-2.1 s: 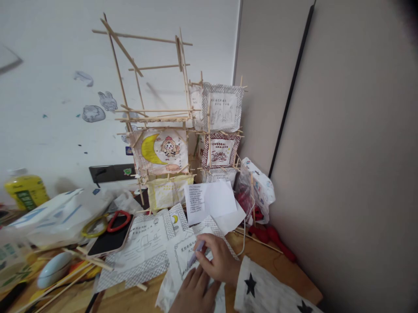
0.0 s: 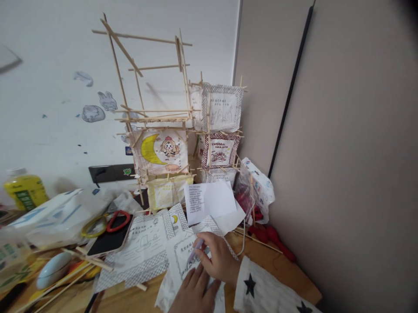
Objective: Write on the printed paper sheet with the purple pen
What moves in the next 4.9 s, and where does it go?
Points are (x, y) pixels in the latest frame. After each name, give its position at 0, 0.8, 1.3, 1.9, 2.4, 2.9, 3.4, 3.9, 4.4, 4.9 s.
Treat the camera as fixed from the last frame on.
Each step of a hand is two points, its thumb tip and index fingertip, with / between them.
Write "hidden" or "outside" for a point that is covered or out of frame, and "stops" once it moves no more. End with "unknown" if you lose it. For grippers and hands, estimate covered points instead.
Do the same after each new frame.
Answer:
left hand: (208, 295)/(220, 278) (209, 296)/(221, 277) (205, 297)/(221, 278) (200, 299)/(221, 278) (202, 298)/(221, 278) (200, 300)/(220, 278) stops

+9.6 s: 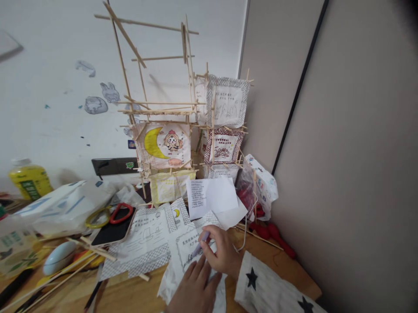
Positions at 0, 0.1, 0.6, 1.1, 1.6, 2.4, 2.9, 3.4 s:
right hand: (204, 243)/(201, 230) (204, 243)/(201, 230) (204, 243)/(201, 230) (204, 243)/(201, 230) (204, 242)/(201, 229) (204, 243)/(201, 229) (202, 243)/(196, 229) (196, 248)/(190, 246)

